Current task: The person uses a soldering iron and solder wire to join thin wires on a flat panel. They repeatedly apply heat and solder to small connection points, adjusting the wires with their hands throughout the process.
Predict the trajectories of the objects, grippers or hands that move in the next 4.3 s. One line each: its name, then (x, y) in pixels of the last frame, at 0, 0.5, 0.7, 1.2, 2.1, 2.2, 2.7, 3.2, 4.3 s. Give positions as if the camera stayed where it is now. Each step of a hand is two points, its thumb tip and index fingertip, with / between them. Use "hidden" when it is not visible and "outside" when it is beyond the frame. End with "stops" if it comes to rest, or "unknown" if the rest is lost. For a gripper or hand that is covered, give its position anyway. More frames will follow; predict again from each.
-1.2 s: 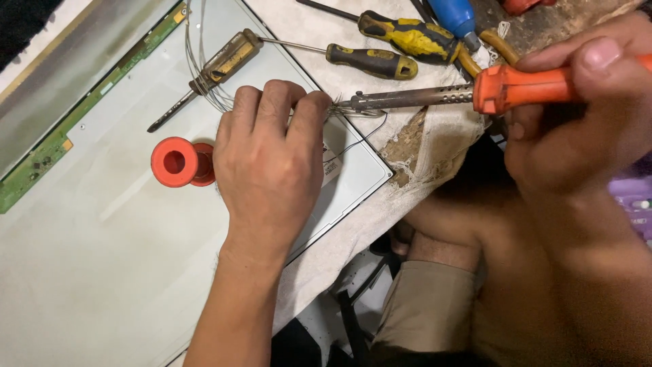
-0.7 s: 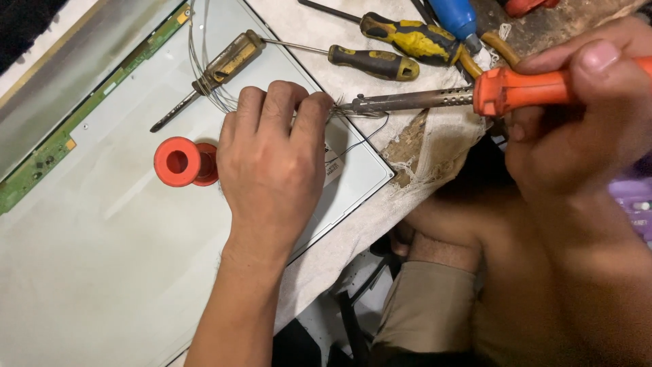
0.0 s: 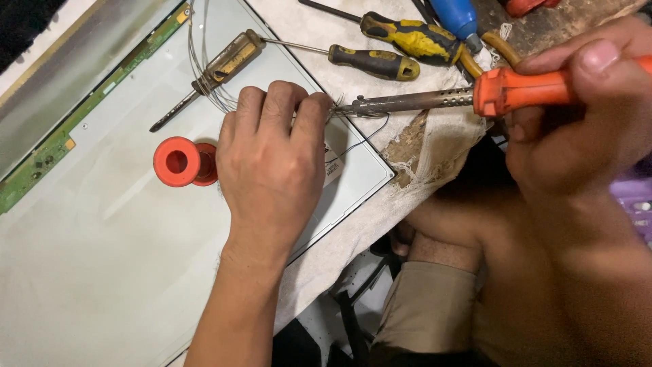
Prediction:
orange-handled soldering iron: (493, 92) (491, 92) (491, 92) (491, 92) (499, 90) (506, 87) (516, 76) (513, 76) (542, 51)
left hand: (296, 100)/(315, 101) (297, 99)/(315, 102) (293, 101)/(313, 102) (290, 104)/(310, 107) (291, 104)/(310, 106) (291, 102)/(309, 107) (292, 105)/(307, 108) (290, 107)/(305, 107) (313, 100)/(310, 97)
right hand: (594, 53)/(546, 73) (595, 54)/(544, 76) (593, 52)/(543, 75) (589, 52)/(537, 73) (612, 41)/(549, 71) (628, 32)/(554, 71) (637, 37)/(568, 60) (630, 39)/(569, 57) outside/(600, 41)

